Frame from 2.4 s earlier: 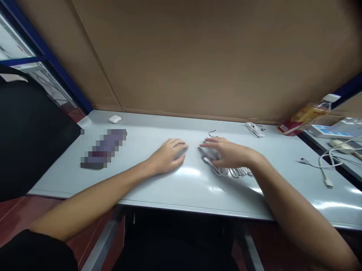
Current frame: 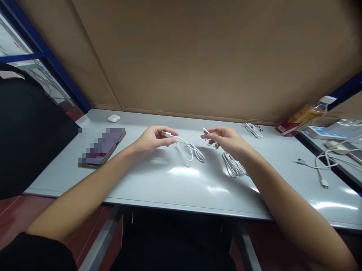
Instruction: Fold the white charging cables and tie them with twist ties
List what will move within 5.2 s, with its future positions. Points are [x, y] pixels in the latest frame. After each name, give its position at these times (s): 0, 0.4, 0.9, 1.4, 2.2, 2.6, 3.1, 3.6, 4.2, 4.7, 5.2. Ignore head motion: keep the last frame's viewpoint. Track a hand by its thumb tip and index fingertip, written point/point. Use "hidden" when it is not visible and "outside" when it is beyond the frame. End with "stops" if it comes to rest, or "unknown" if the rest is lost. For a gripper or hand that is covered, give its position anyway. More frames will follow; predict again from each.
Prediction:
white charging cable: [191, 151] [182, 157] [181, 158] [181, 159] [183, 158] [180, 149] [185, 148] [188, 150] [187, 152] [185, 151] [186, 149]
left hand: [178, 141]/[177, 137] [186, 148]/[185, 154] [185, 152]/[187, 156] [184, 154]/[187, 159] [185, 154]/[189, 159] [160, 124]/[161, 122] [156, 119]/[150, 123] [145, 114]/[147, 117] [159, 127]/[154, 130] [175, 140]/[176, 145] [185, 155]/[188, 149]
right hand: [205, 135]/[203, 135] [187, 150]/[193, 148] [186, 152]/[190, 148] [190, 153]/[193, 152] [188, 153]/[192, 151] [205, 132]/[209, 129] [212, 135]/[209, 131] [226, 130]/[222, 129] [223, 135]/[220, 130] [197, 153]/[200, 148] [188, 151]/[192, 148]

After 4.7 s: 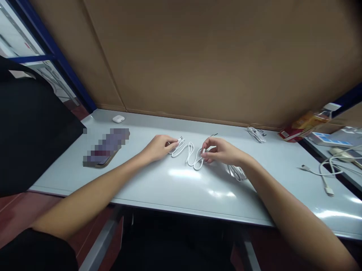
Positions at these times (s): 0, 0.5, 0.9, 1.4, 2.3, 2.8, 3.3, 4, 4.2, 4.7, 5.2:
white charging cable: [189, 154] [189, 152] [186, 155] [187, 157] [191, 159] [193, 149] [192, 151] [188, 148] [187, 146] [187, 145] [188, 148]
black twist tie: [213, 135] [213, 135] [213, 135] [213, 135] [213, 135] [213, 135] [214, 136] [185, 146] [185, 146] [185, 149] [187, 155]
left hand: [179, 143]/[179, 148] [189, 158]/[192, 151] [188, 153]/[187, 151] [194, 159]/[191, 158] [186, 161]/[185, 163] [189, 153]/[185, 158] [190, 155]/[184, 160] [188, 152]/[185, 156] [187, 149]/[183, 156] [186, 142]/[178, 152] [187, 144]/[185, 150]
right hand: [201, 156]/[204, 151] [192, 154]/[195, 151] [196, 158]/[189, 155] [194, 159]/[194, 158] [195, 162]/[201, 168] [220, 135]/[221, 139] [215, 138]/[215, 141] [188, 148]/[188, 154] [188, 147]/[189, 151] [185, 151]/[191, 154] [192, 149]/[191, 140]

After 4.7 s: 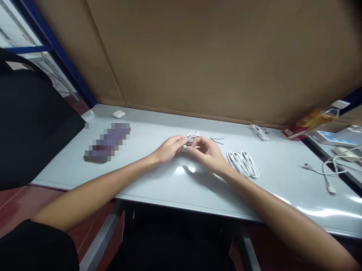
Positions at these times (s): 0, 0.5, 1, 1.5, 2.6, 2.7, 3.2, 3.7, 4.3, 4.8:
white charging cable: [189, 141] [191, 145] [194, 142] [196, 140] [189, 148] [186, 154] [196, 141] [192, 143] stops
black twist tie: [187, 145] [190, 151] [194, 149] hidden [189, 149] [187, 150] [194, 142] [191, 143] [193, 143] [193, 145]
left hand: [189, 138]/[180, 148] [190, 140]/[187, 146] [194, 141]/[189, 146] [194, 141]/[191, 148] [193, 141]/[190, 139] [192, 139]/[191, 134] [195, 145]/[191, 160] [191, 145]/[191, 160] [194, 148]/[192, 162] [194, 149]/[192, 162]
right hand: [187, 147]/[194, 150] [195, 145]/[194, 136] [196, 143]/[196, 135] [191, 144]/[191, 140] [195, 150]/[192, 157] [195, 151]/[191, 159] [201, 142]/[196, 149] [196, 147]/[192, 153] [198, 138]/[196, 150] [196, 145]/[199, 152]

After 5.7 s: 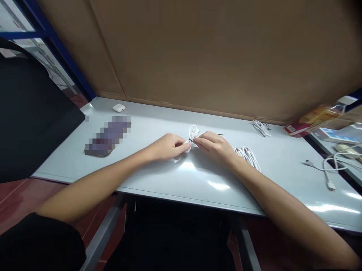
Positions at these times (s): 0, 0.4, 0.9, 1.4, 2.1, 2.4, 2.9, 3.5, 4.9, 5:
white charging cable: [190, 140] [190, 145] [177, 130] [181, 125] stops
white charging cable: [239, 154] [239, 154] [239, 154] [223, 156] [210, 153] [205, 153] [205, 151] [211, 146] [206, 148] [207, 149]
black twist tie: [191, 140] hidden hidden hidden [177, 127] stops
left hand: [192, 145]/[181, 156] [191, 155]/[190, 150] [179, 136]/[179, 134] [187, 140]/[189, 137] [193, 150]/[193, 150] [192, 149]/[190, 150] [192, 155]/[185, 149] [191, 143]/[190, 136] [195, 152]/[193, 153] [194, 153]/[194, 153]
right hand: [199, 142]/[193, 145] [195, 147]/[191, 150] [236, 147]/[230, 138] [215, 150]/[213, 147] [208, 148]/[200, 140] [201, 148]/[201, 150] [205, 148]/[204, 145] [209, 134]/[213, 135] [198, 151]/[200, 148] [198, 152]/[201, 149]

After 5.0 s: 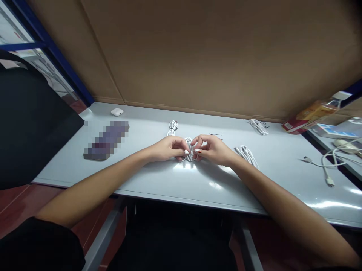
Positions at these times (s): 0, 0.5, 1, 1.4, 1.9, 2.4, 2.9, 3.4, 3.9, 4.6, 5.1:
white charging cable: [189, 150] [189, 150] [190, 154] [190, 138] [194, 149] [197, 148] [197, 146] [189, 146] [188, 149] [189, 148] [193, 148]
left hand: [190, 154]/[189, 154] [190, 153]/[189, 154] [182, 133]/[184, 131] [138, 100]/[143, 100] [148, 109]/[157, 107] [182, 137]/[185, 137] [187, 138]/[187, 139] [194, 150]/[192, 149] [188, 152]/[190, 143] [186, 150]/[190, 151] [194, 148]/[195, 155]
right hand: [193, 153]/[196, 150] [193, 152]/[195, 151] [205, 139]/[206, 135] [242, 126]/[236, 117] [235, 130]/[227, 123] [213, 142]/[207, 135] [202, 146]/[201, 139] [191, 148]/[202, 147] [190, 155]/[182, 139] [189, 150]/[195, 153] [191, 144]/[196, 144]

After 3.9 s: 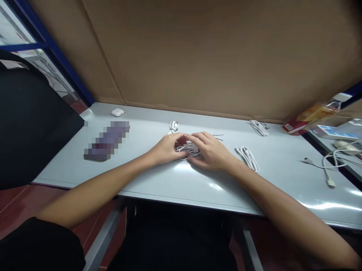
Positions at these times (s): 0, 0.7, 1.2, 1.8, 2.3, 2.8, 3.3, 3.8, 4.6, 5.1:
white charging cable: [188, 149] [189, 149] [194, 149] [189, 149] [193, 146] [196, 143] [200, 140] [193, 133] [195, 136] [190, 130]
black twist tie: [218, 139] [218, 139] [218, 139] [218, 139] [218, 139] [218, 139] [218, 137] [203, 124] [187, 157] [183, 158]
left hand: [189, 153]/[190, 143] [186, 150]/[190, 151] [195, 148]/[195, 156] [192, 157]/[194, 153] [193, 156]/[192, 156] [188, 149]/[191, 151] [196, 144]/[189, 150] [191, 137]/[184, 144] [195, 135]/[194, 147] [188, 130]/[185, 142]
right hand: [191, 155]/[182, 139] [190, 151]/[195, 153] [191, 145]/[197, 145] [191, 142]/[194, 148] [193, 143]/[198, 153] [200, 139]/[205, 156] [224, 140]/[226, 141] [206, 130]/[208, 137] [193, 141]/[194, 143] [193, 156]/[194, 159]

